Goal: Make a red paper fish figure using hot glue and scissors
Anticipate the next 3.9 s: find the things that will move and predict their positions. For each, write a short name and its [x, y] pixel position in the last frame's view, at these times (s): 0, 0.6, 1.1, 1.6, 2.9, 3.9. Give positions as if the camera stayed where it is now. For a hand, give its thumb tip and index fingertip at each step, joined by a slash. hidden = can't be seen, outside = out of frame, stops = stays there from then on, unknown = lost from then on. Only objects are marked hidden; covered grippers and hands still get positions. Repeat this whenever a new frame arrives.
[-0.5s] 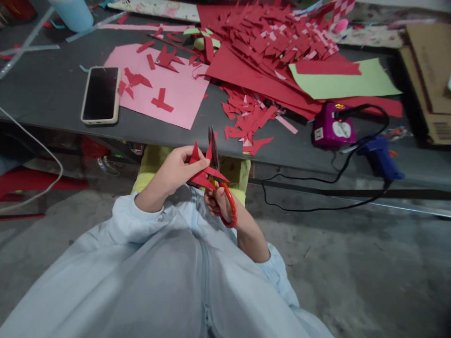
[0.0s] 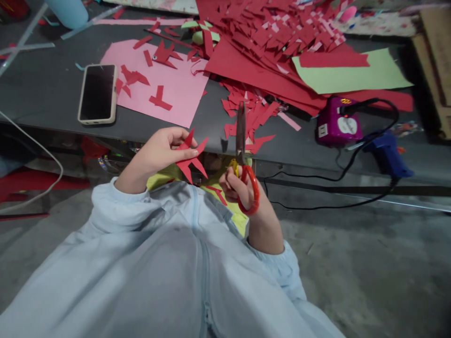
red and yellow handled scissors: [242, 164] [250, 95] [259, 100] hidden [180, 109] [161, 127]
red paper fish cutout: [190, 157] [194, 130] [183, 123] stops
left hand: [204, 156]/[195, 148] [197, 126]/[200, 112] [184, 117]/[190, 105] [176, 110]/[185, 114] [170, 139]/[163, 142] [133, 154]/[137, 156]
right hand: [225, 171]/[229, 179] [208, 120]/[234, 118] [217, 116]/[241, 119] unknown

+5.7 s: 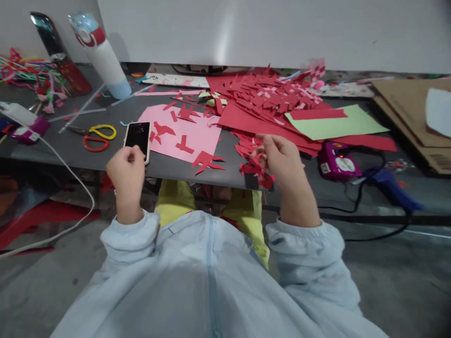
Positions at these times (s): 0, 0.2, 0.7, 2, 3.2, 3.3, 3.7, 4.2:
red paper fish cutout: [206, 161] [206, 161] [206, 161] [220, 155] [224, 164] [224, 165] [227, 164] [248, 166]

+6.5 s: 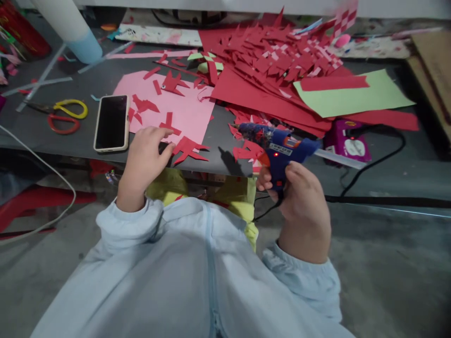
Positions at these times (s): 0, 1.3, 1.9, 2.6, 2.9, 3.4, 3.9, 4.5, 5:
blue hot glue gun: [280, 150] [249, 164] [233, 166] [232, 170] [233, 171] [232, 170] [230, 172] [227, 173] [226, 178]
left hand: [173, 145]/[175, 135] [188, 144]/[189, 147] stops
right hand: [283, 165]/[273, 171] [236, 180]/[235, 183] [221, 183]/[221, 193] [222, 189]/[222, 203] [221, 188]/[221, 200] [222, 188]/[222, 202] [220, 188]/[222, 204] [218, 189]/[224, 206] [218, 195]/[225, 211]

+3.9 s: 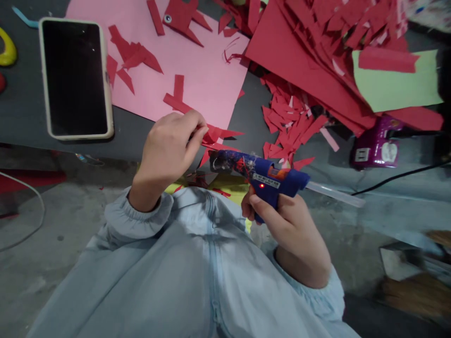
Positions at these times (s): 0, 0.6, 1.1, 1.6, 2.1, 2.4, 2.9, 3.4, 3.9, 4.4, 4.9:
blue hot glue gun: [264, 177] [262, 180] [259, 186] [286, 180] [295, 176] [290, 172] [288, 128] [252, 126] stops
left hand: [203, 130]/[203, 133] [203, 130]/[203, 134] [202, 130]/[202, 135] [204, 143]/[203, 144] [202, 162]/[206, 150] [207, 157]/[206, 156] [208, 162]/[205, 163] [199, 162]/[203, 163] [197, 162]/[201, 166] [213, 172]/[201, 166] [201, 159]/[209, 154]
right hand: [247, 197]/[248, 215] [248, 199]/[251, 219] [246, 207]/[252, 224] [263, 200]/[262, 214] [269, 195]/[267, 211] [266, 192]/[263, 206] [248, 151]/[230, 160] [232, 146]/[218, 157] [229, 146]/[215, 152] [229, 146]/[214, 152] [229, 145]/[220, 150]

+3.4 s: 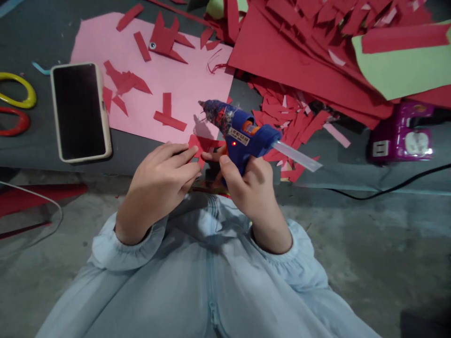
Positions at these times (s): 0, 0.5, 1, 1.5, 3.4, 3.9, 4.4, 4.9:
blue hot glue gun: [240, 134] [240, 134] [239, 134] [239, 134] hidden hidden [311, 139] [324, 153]
left hand: [192, 172]/[198, 173] [190, 173]/[196, 175] [205, 182]/[196, 175] [192, 170]/[203, 163] [195, 168]/[200, 159] [185, 175]/[200, 166] [197, 158]/[201, 129] [201, 154]/[197, 142]

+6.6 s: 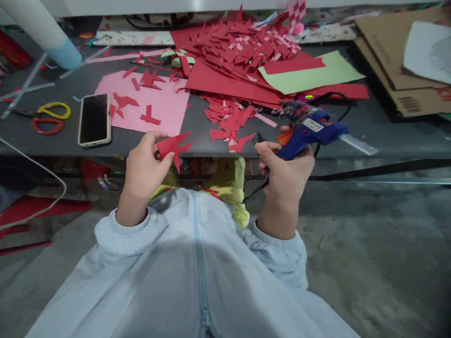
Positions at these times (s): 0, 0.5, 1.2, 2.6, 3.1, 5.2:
red paper fish cutout: [171, 147] [166, 142] [179, 146] [185, 137] stops
blue hot glue gun: [309, 129] [266, 135] [238, 138] [246, 152] [228, 160] hidden
left hand: [171, 155]/[167, 139] [168, 151]/[162, 131] [176, 153]/[172, 135] [177, 156]/[188, 146] [178, 155]/[187, 146] [178, 155]/[186, 142]
right hand: [256, 144]/[280, 134] [226, 160]/[244, 147] [217, 154]/[226, 154] [229, 165]/[230, 168] [216, 172]/[218, 180] unknown

